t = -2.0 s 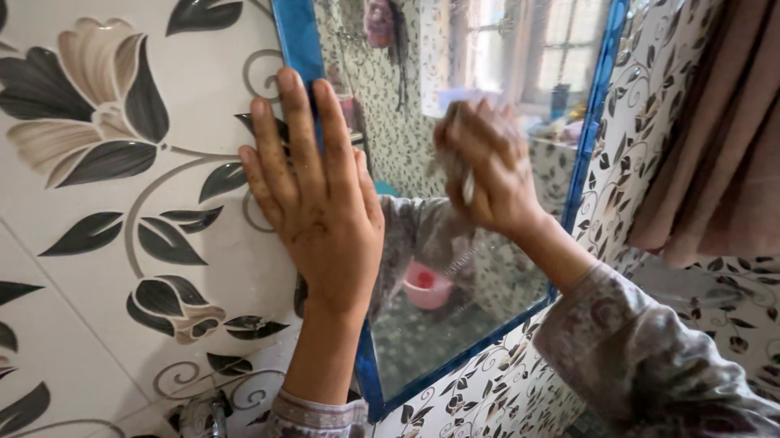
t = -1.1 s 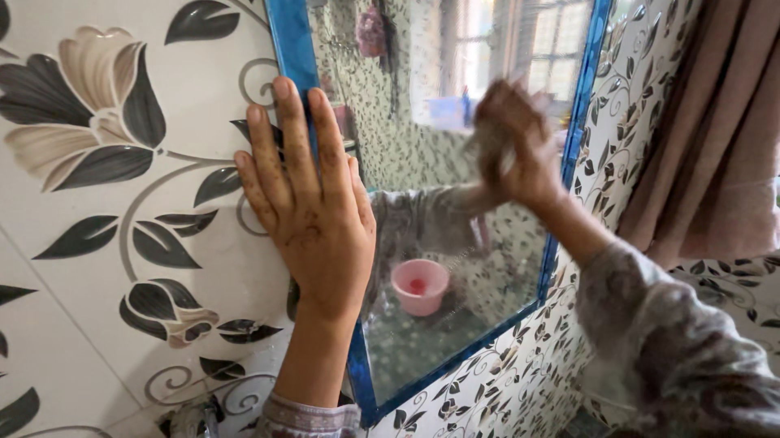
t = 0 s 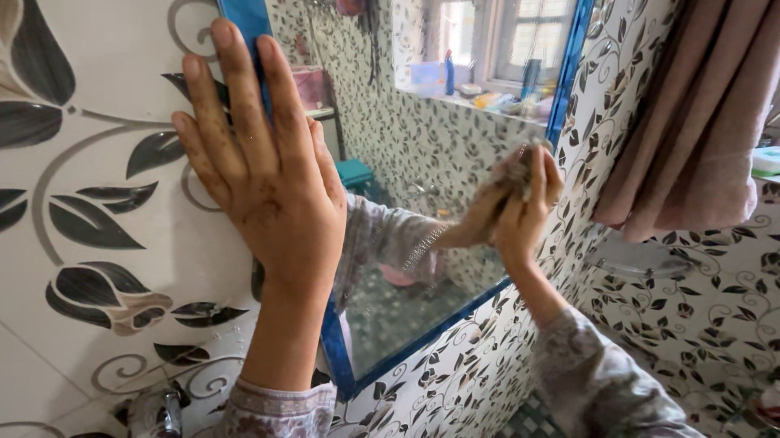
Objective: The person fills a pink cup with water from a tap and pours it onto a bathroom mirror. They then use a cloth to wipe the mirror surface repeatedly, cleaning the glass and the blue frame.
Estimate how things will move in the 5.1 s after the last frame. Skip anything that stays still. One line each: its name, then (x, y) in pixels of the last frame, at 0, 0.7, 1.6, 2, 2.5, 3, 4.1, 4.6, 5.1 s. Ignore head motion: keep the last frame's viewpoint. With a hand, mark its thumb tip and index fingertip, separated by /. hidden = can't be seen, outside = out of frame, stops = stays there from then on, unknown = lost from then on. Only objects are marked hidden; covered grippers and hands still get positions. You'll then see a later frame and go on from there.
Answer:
crumpled off-white cloth: (526, 173) (467, 204) (395, 281) (396, 286) (374, 285) (364, 281) (368, 259) (501, 213) (484, 201)
left hand: (308, 115)/(269, 48) (320, 121)/(283, 62) (325, 202)/(298, 154) (325, 305)/(319, 267) (321, 300)/(317, 265) (319, 299)/(312, 263) (335, 299)/(316, 266) (335, 302)/(312, 271) (335, 305)/(312, 274)
right hand: (521, 189)/(529, 154) (468, 226)/(468, 194) (401, 310)/(385, 283) (398, 314)/(385, 283) (376, 326)/(360, 300) (364, 325)/(352, 298) (378, 287)/(370, 258) (492, 222)/(506, 191) (476, 211)/(477, 178)

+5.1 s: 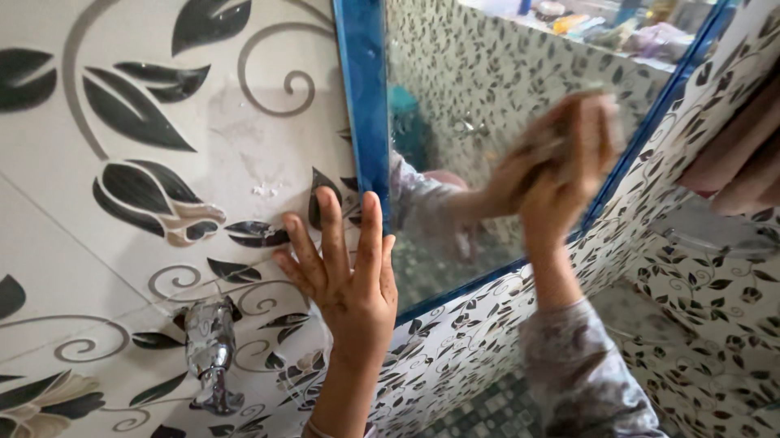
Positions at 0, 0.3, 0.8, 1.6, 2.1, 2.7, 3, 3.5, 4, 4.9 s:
crumpled off-white cloth: (573, 140) (585, 123) (639, 80) (666, 25) outside (400, 144) (400, 247) (402, 240) (407, 320) (408, 326)
left hand: (392, 234)/(374, 199) (392, 234)/(374, 198) (390, 231)/(374, 194) (386, 232)/(372, 191) (380, 229)/(368, 189) (370, 256)/(361, 211) (365, 290)/(361, 244) (357, 311)/(358, 268) (393, 306)/(368, 271) (400, 297)/(367, 266)
right hand: (559, 151)/(573, 110) (578, 133)/(595, 86) (619, 108)/(649, 49) (642, 48)/outside (423, 7)/outside (404, 178)/(406, 125) (396, 268)/(394, 236) (402, 262)/(394, 236) (396, 336)/(401, 319) (410, 343)/(412, 326)

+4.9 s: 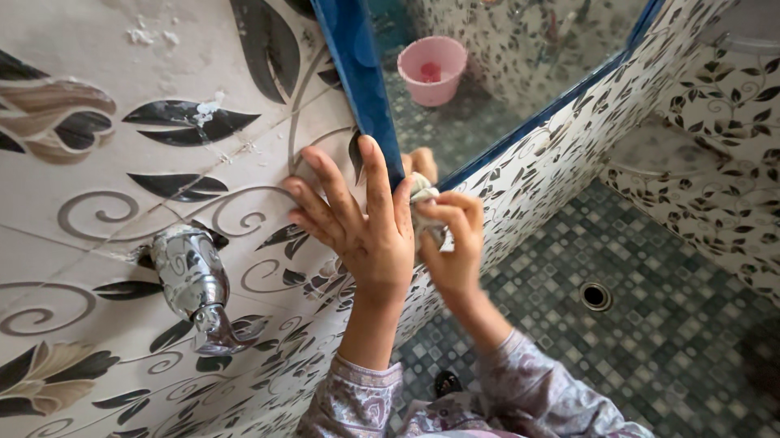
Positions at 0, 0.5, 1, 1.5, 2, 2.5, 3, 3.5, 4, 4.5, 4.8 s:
crumpled off-white cloth: (428, 207) (508, 133) (590, 80) (633, 20) outside hidden hidden hidden hidden hidden hidden
left hand: (413, 175)/(369, 143) (408, 178)/(365, 142) (406, 186)/(365, 152) (405, 189)/(361, 157) outside unknown
right hand: (434, 225)/(433, 205) (507, 141)/(511, 133) (588, 83)/(596, 68) (632, 20)/outside outside unknown

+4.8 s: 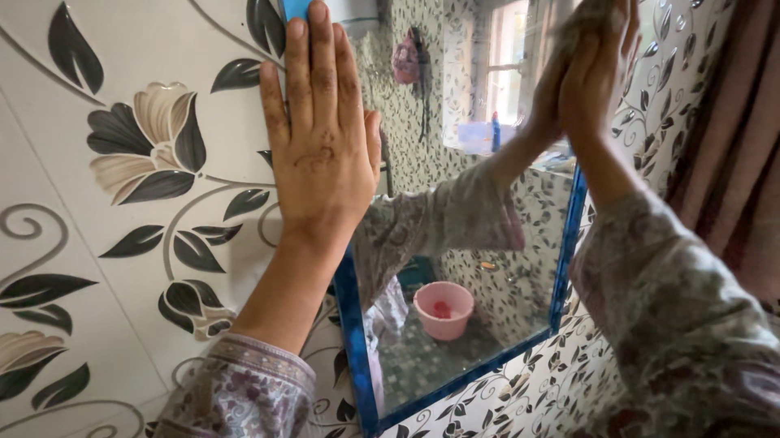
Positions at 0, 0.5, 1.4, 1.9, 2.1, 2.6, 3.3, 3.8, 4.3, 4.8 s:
crumpled off-white cloth: (597, 22) (607, 30) outside outside outside (451, 112) (550, 174) (527, 13) (541, 0) (390, 57)
left hand: (377, 107)/(333, 31) (374, 113)/(329, 33) (385, 122)/(342, 43) (386, 125)/(342, 46) (389, 121)/(342, 41) (384, 114)/(349, 33) (383, 113)/(348, 32) (377, 121)/(345, 45) (376, 121)/(346, 46) (365, 122)/(337, 44)
right hand: (594, 54)/(611, 19) (610, 31)/outside outside (418, 17)/(406, 4) outside (468, 114)/(462, 64) (543, 156)/(540, 128) (521, 30)/outside (546, 9)/outside (410, 76)/(385, 16)

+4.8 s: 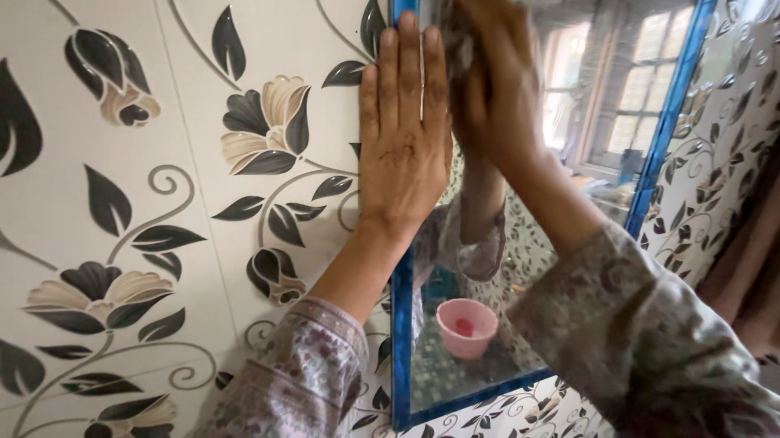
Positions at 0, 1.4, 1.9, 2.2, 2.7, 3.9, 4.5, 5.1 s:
crumpled off-white cloth: (463, 51) (414, 288) (417, 254) (390, 253) (381, 224) (379, 283) (381, 338) (428, 375)
left hand: (435, 108)/(424, 37) (387, 158)/(385, 109) (379, 330)/(385, 290) (371, 333)/(380, 294) (364, 336)/(368, 290) (354, 334)/(359, 289) (350, 405)/(355, 369) (337, 430)/(346, 387)
right hand: (477, 69)/(466, 16) (418, 318)/(417, 276) (407, 277)/(411, 237) (387, 268)/(386, 229) (390, 242)/(377, 209) (378, 294)/(372, 274) (385, 354)/(377, 326) (417, 388)/(416, 376)

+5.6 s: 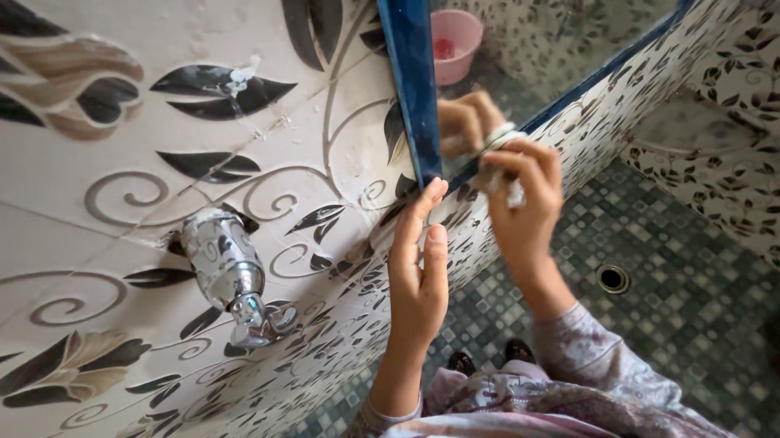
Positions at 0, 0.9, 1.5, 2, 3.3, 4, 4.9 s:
crumpled off-white cloth: (503, 161) (457, 186) (517, 143) (530, 129) (469, 113) (463, 189) (464, 108)
left hand: (436, 228)/(437, 186) (436, 227)/(436, 187) (443, 229)/(441, 189) (445, 228)/(442, 189) (437, 226)/(443, 195) (434, 231)/(440, 195) (446, 237)/(452, 196)
right hand: (487, 177)/(483, 160) (466, 211)/(462, 180) (508, 167)/(522, 118) (511, 163)/(536, 98) (470, 168)/(459, 110) (461, 193)/(459, 165) (466, 112)/(469, 87)

